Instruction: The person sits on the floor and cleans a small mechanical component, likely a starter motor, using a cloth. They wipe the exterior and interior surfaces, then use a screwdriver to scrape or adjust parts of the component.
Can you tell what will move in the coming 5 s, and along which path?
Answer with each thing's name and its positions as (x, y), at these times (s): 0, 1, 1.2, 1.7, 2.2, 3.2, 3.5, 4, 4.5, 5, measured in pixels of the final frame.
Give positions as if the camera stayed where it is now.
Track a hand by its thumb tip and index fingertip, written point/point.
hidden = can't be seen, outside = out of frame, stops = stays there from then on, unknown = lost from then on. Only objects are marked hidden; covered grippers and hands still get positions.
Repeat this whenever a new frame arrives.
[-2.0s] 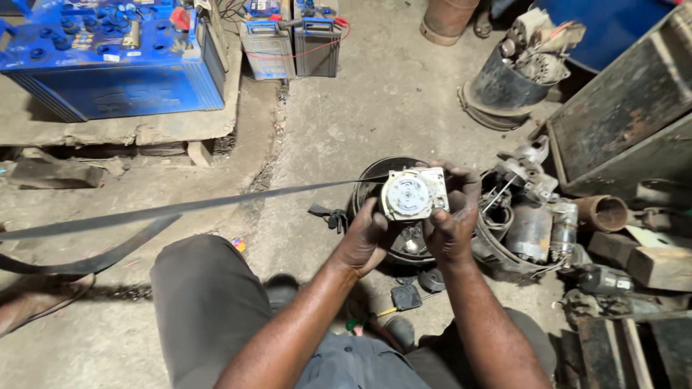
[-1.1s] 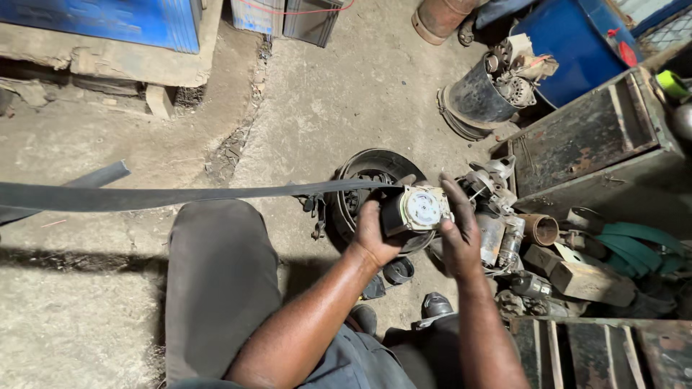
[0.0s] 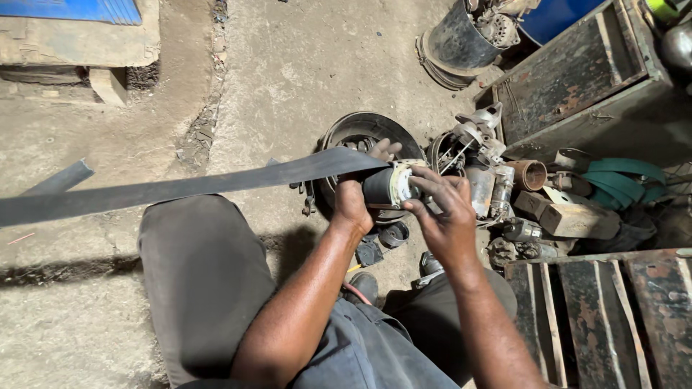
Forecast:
seat belt retractor with grey webbing: (391, 186) (396, 198) (393, 197) (384, 202) (389, 210) (374, 209) (369, 210) (385, 201) (383, 199) (380, 199)
left hand: (355, 153)/(387, 140) (368, 170)/(403, 175) (362, 167)/(396, 168) (355, 172)/(390, 174) (356, 170)/(385, 171) (342, 169)/(348, 165) (337, 173)/(340, 178) (392, 222)/(378, 181) (391, 218)/(375, 183) (386, 221)/(374, 182)
right hand: (402, 202)/(409, 178) (405, 218)/(409, 181) (403, 216)/(414, 184) (402, 220)/(421, 161) (434, 199)/(413, 176) (415, 190)/(389, 180) (409, 191)/(381, 181) (403, 186)/(378, 184) stops

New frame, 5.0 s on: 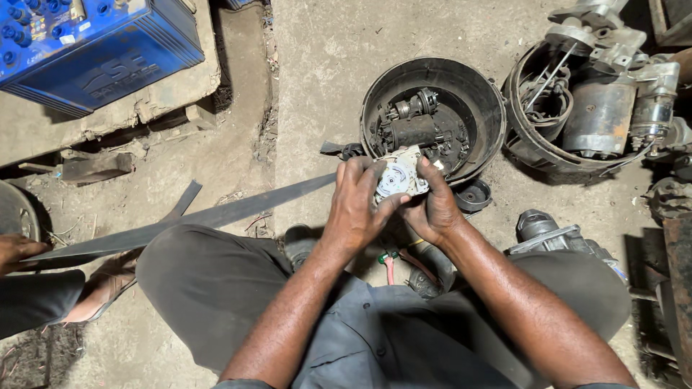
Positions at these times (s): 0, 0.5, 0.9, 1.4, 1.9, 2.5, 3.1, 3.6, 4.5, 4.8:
seat belt retractor with grey webbing: (399, 176) (399, 176) (396, 177) (399, 179) (393, 183) (394, 186) (390, 187) (389, 183) (388, 189) (394, 194)
left hand: (407, 202)/(383, 161) (391, 201)/(382, 154) (408, 204)/(374, 167) (387, 206)/(393, 164) (402, 210)/(373, 166) (379, 212)/(380, 172) (396, 214)/(367, 175) (362, 201)/(381, 170) (364, 223)/(358, 163) (363, 219)/(364, 175)
right hand: (423, 160)/(398, 157) (423, 160)/(399, 156) (422, 164)/(396, 156) (422, 166)/(396, 153) (417, 172)/(400, 152) (405, 176)/(391, 156) (409, 173)/(394, 150) (408, 174)/(391, 153) (409, 188)/(391, 144) (415, 192)/(390, 146)

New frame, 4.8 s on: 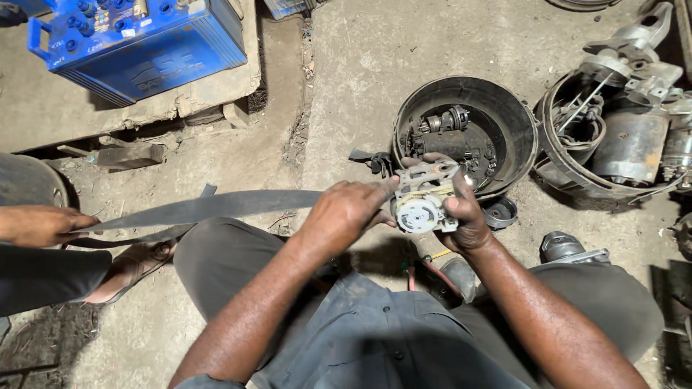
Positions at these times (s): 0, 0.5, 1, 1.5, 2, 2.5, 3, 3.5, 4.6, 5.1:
seat belt retractor with grey webbing: (424, 201) (424, 187) (422, 191) (418, 191) (414, 193) (411, 194) (412, 197) (405, 188) (388, 176) (364, 176)
left hand: (389, 224)/(394, 180) (399, 225)/(399, 164) (404, 229)/(395, 163) (369, 185)/(382, 169) (368, 185)/(371, 173) (363, 187)/(363, 180) (365, 195)/(363, 189) (383, 218)/(378, 175) (378, 202)/(369, 168) (339, 159)/(363, 158)
right hand: (449, 201)/(425, 154) (452, 173)/(429, 154) (458, 174)/(425, 155) (443, 184)/(430, 152) (436, 189)/(420, 157) (432, 189)/(415, 161) (432, 187)/(415, 161) (443, 165)/(405, 165) (397, 211)/(424, 149) (402, 212)/(408, 159)

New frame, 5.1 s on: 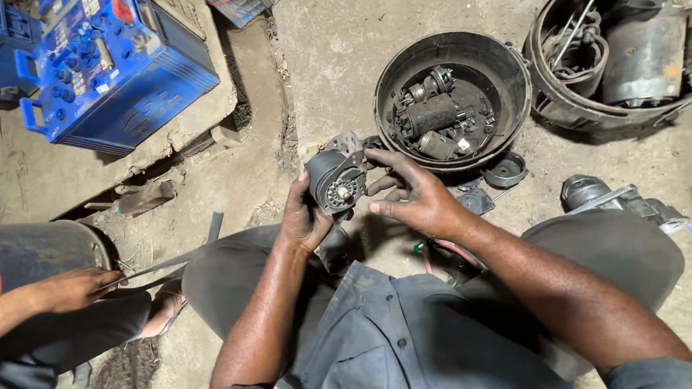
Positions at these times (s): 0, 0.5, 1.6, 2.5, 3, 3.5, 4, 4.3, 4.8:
seat belt retractor with grey webbing: (336, 179) (338, 181) (343, 178) (342, 185) (357, 212) (161, 190) (155, 209) (162, 222) (156, 235)
black square plastic cover: (476, 202) (476, 202) (476, 202) (476, 202) (476, 202) (476, 202) (426, 230) (446, 226) (454, 234)
left hand: (304, 171)/(333, 161) (306, 167)/(336, 163) (351, 185)/(358, 190) (346, 210)/(355, 175) (364, 204)/(356, 179) (107, 206)/(126, 178) (119, 235)/(131, 204) (128, 247)/(138, 215) (134, 253)/(151, 219)
right hand: (374, 209)/(368, 154) (376, 206)/(372, 154) (392, 189)/(388, 131) (382, 216)/(384, 157) (364, 257)/(353, 179) (449, 190)/(461, 140) (443, 230)/(434, 206) (452, 230)/(449, 207) (453, 242)/(452, 221)

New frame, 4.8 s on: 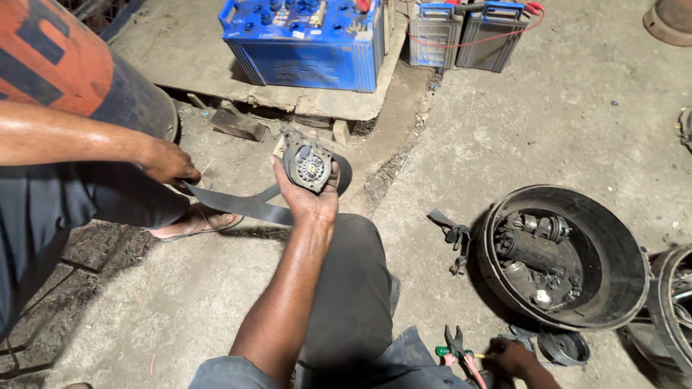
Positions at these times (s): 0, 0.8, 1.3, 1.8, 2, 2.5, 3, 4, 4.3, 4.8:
seat belt retractor with grey webbing: (305, 163) (304, 162) (280, 156) outside hidden hidden hidden hidden hidden hidden
black square plastic cover: (496, 350) (479, 340) (479, 336) (480, 333) (482, 325) (541, 229) (528, 231) (492, 218) (491, 234) (561, 239)
left hand: (269, 160)/(297, 147) (270, 161)/(294, 144) (249, 169)/(277, 143) (312, 153)/(253, 156) (324, 157)/(261, 140) (497, 239)/(493, 210) (496, 222)/(501, 217) (469, 211)/(465, 196) (472, 224)/(468, 209) (460, 190)/(439, 153)
right hand: (475, 354)/(482, 336) (487, 332)/(495, 320) (485, 331)/(491, 322) (477, 327)/(486, 324) (479, 326)/(490, 318) (531, 263)/(534, 249) (532, 266)/(567, 230) (469, 292)/(476, 275) (487, 279)/(517, 242) (558, 261)/(568, 245)

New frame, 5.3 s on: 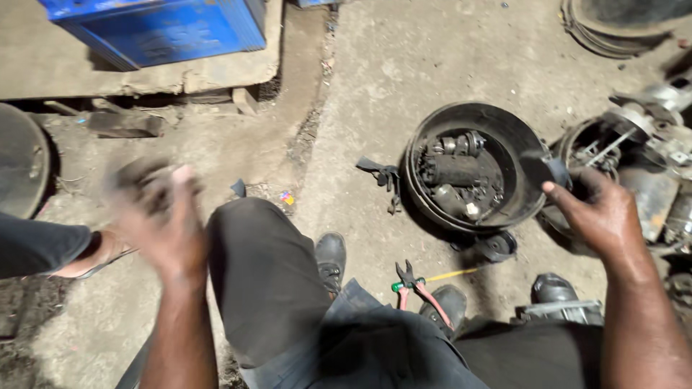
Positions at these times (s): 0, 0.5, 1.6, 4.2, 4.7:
black square plastic cover: (549, 173) (452, 224) (412, 246) hidden hidden
knotted scrap of grey webbing: (385, 175) (385, 175) (332, 165) outside hidden
left hand: (189, 175)/(126, 154) (393, 154)/(390, 137) (319, 167)/(325, 154) unknown
right hand: (549, 191)/(560, 179) (465, 240)/(462, 224) (426, 252)/(415, 241) outside outside

